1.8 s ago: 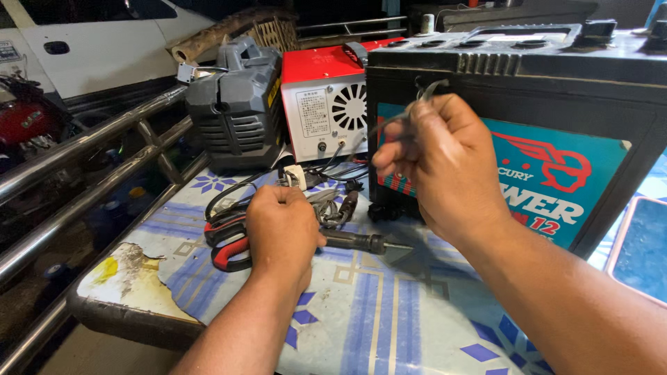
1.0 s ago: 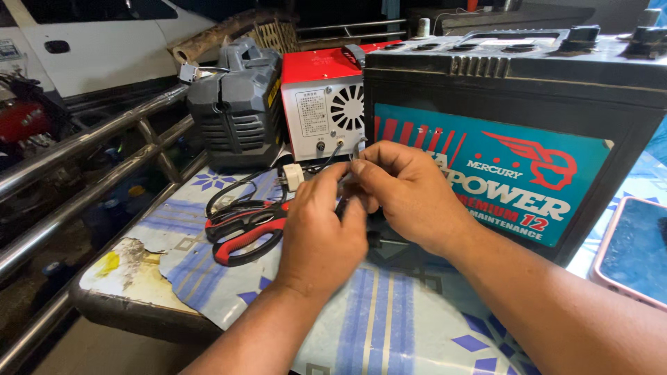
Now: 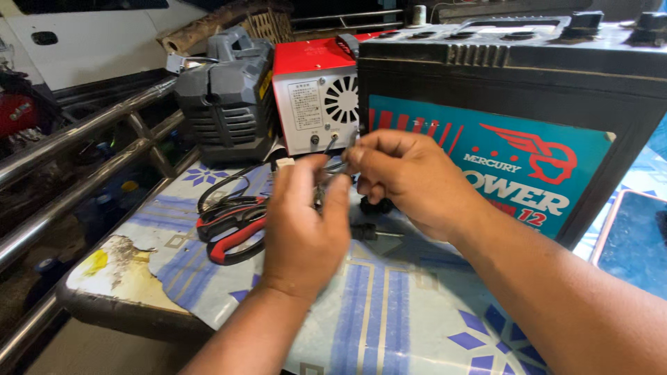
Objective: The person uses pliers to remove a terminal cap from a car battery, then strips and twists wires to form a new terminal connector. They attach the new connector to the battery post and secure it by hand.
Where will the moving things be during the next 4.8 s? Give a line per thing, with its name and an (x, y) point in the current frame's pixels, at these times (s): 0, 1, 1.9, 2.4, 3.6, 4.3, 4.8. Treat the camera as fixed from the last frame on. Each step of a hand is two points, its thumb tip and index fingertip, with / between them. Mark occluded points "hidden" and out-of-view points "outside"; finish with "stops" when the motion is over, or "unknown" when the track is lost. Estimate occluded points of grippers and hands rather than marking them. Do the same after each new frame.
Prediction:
thin grey plastic strip: (336, 170) (272, 158) (298, 173) (332, 182) (324, 175) (334, 157) (344, 169)
black battery vent cap: hidden hidden (368, 206) (345, 175) (348, 173) (347, 170) (351, 175)
left hand: (339, 183)/(325, 165) (289, 168)/(288, 176) (306, 176)/(306, 174) (332, 186)/(336, 195) (323, 180)/(326, 186) (328, 171)/(338, 175) (338, 183)/(347, 185)
right hand: (352, 153)/(348, 162) (364, 190)/(361, 177) (360, 217)/(368, 211) (355, 170)/(359, 170) (359, 164)/(345, 160) (355, 169)/(347, 157) (362, 159)/(349, 163)

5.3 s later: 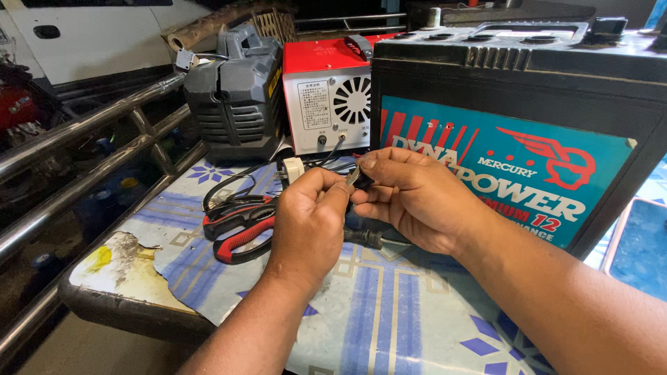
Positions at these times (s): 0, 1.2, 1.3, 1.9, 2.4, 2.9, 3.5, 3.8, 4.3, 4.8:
thin grey plastic strip: (352, 177) (355, 177) (355, 176) (353, 174) (353, 178) (353, 181) (358, 179) (353, 178) (350, 181) (351, 192)
black battery vent cap: (363, 178) (362, 182) (363, 181) (360, 180) (360, 182) (357, 182) (363, 178) (358, 176) (359, 176) (354, 199)
right hand: (370, 158)/(361, 165) (369, 164)/(363, 167) (369, 161)/(364, 166) (366, 166)/(358, 171) (364, 179)/(356, 166) (365, 173)/(356, 166) (372, 160)/(367, 160) (370, 160)/(369, 159) (377, 164)/(361, 158) (364, 206)/(359, 199)

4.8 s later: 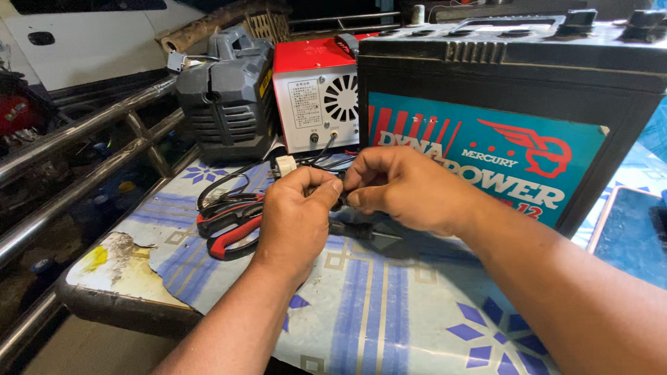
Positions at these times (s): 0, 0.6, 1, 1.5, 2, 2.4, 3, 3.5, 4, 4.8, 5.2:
thin grey plastic strip: (340, 187) (330, 171) (336, 172) (341, 171) (343, 173) (336, 172) (339, 181) (341, 185) (335, 202) (327, 194) (344, 176)
black battery vent cap: (343, 195) (342, 178) (344, 179) (348, 173) (349, 177) (345, 178) (345, 186) (346, 191) (340, 190) (342, 177) (352, 171)
left hand: (340, 182)/(343, 186) (320, 171)/(325, 178) (331, 173)/(333, 176) (334, 179)/(331, 185) (339, 177)/(340, 185) (329, 174)/(334, 183) (337, 183)/(338, 186) (338, 181)/(336, 183) (331, 175)/(331, 185) (327, 177)/(324, 178) (342, 189)/(340, 188)
right hand: (352, 201)/(348, 194) (351, 180)/(340, 155) (353, 167)/(345, 159) (355, 153)/(348, 162) (351, 158)/(344, 166) (350, 160)/(341, 165) (346, 171)/(342, 176) (345, 182)/(343, 185) (338, 193)/(336, 191) (353, 162)/(344, 163) (358, 152)/(348, 152)

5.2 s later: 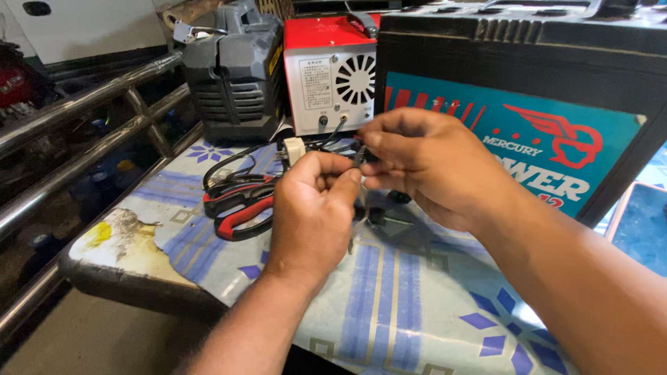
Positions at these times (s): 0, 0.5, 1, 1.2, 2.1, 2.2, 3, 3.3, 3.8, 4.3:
thin grey plastic strip: (359, 159) (408, 187) (427, 209) (422, 203) (422, 202) (422, 203) (422, 201) (424, 204) (430, 208) (423, 214)
black battery vent cap: (367, 154) (415, 193) (429, 212) (425, 208) (424, 207) (424, 206) (423, 203) (426, 205) (429, 203) (428, 214)
left hand: (356, 172)/(354, 172) (405, 199)/(404, 203) (417, 220)/(416, 226) (414, 213)/(414, 220) (415, 212)/(411, 224) (414, 213)/(412, 224) (417, 214)/(415, 227) (418, 217)/(416, 229) (420, 221)/(421, 229) (405, 209)/(403, 219)
right hand: (375, 134)/(364, 134) (434, 191)/(420, 177) (445, 204)/(430, 194) (444, 203)/(430, 195) (444, 200)/(429, 193) (448, 194)/(430, 190) (447, 200)/(429, 190) (446, 196)/(434, 194) (450, 195)/(447, 191) (449, 207)/(447, 195)

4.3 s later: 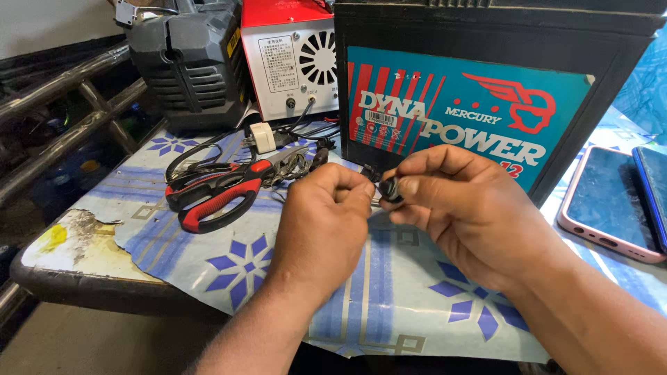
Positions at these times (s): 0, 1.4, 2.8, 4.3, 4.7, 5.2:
thin grey plastic strip: (388, 190) (385, 193) (384, 183) (387, 176) (382, 188) (379, 204)
black battery vent cap: (392, 190) (389, 195) (388, 186) (390, 175) (385, 189) (389, 205)
left hand: (369, 186)/(369, 196) (378, 192)/(384, 204) (377, 190)/(376, 200) (376, 186)/(378, 194) (371, 184)/(375, 196) (377, 189)/(376, 204)
right hand: (412, 180)/(410, 169) (397, 191)/(395, 188) (403, 177)/(388, 174) (411, 164)/(386, 172) (404, 188)/(379, 184) (387, 226)/(383, 204)

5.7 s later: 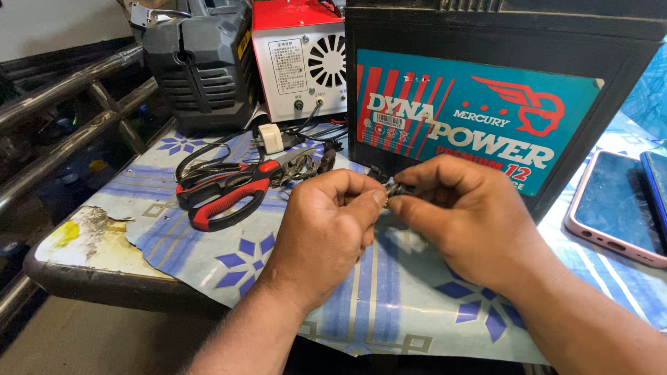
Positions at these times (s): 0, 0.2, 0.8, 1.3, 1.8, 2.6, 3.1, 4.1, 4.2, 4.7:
thin grey plastic strip: (390, 192) (390, 191) (396, 192) (394, 213) (394, 221) (398, 176) (398, 177) (402, 177) (401, 174) (382, 187)
black battery vent cap: (397, 190) (398, 184) (394, 182) (396, 183) (397, 184) (406, 170) (406, 173) (410, 170) (408, 171) (392, 178)
left hand: (381, 193)/(387, 204) (378, 196)/(387, 203) (378, 192)/(375, 160) (387, 184)/(388, 198) (381, 194)/(383, 203) (388, 194)/(389, 209) (384, 194)/(387, 208) (391, 204)/(387, 219) (388, 200)/(387, 215) (363, 167)/(375, 191)
right hand: (397, 207)/(397, 191) (402, 195)/(399, 185) (400, 192)/(391, 181) (392, 196)/(390, 181) (390, 198)/(392, 182) (427, 158)/(419, 153) (428, 158)/(419, 151) (423, 164)/(410, 152) (419, 165)/(407, 153) (398, 189)/(385, 176)

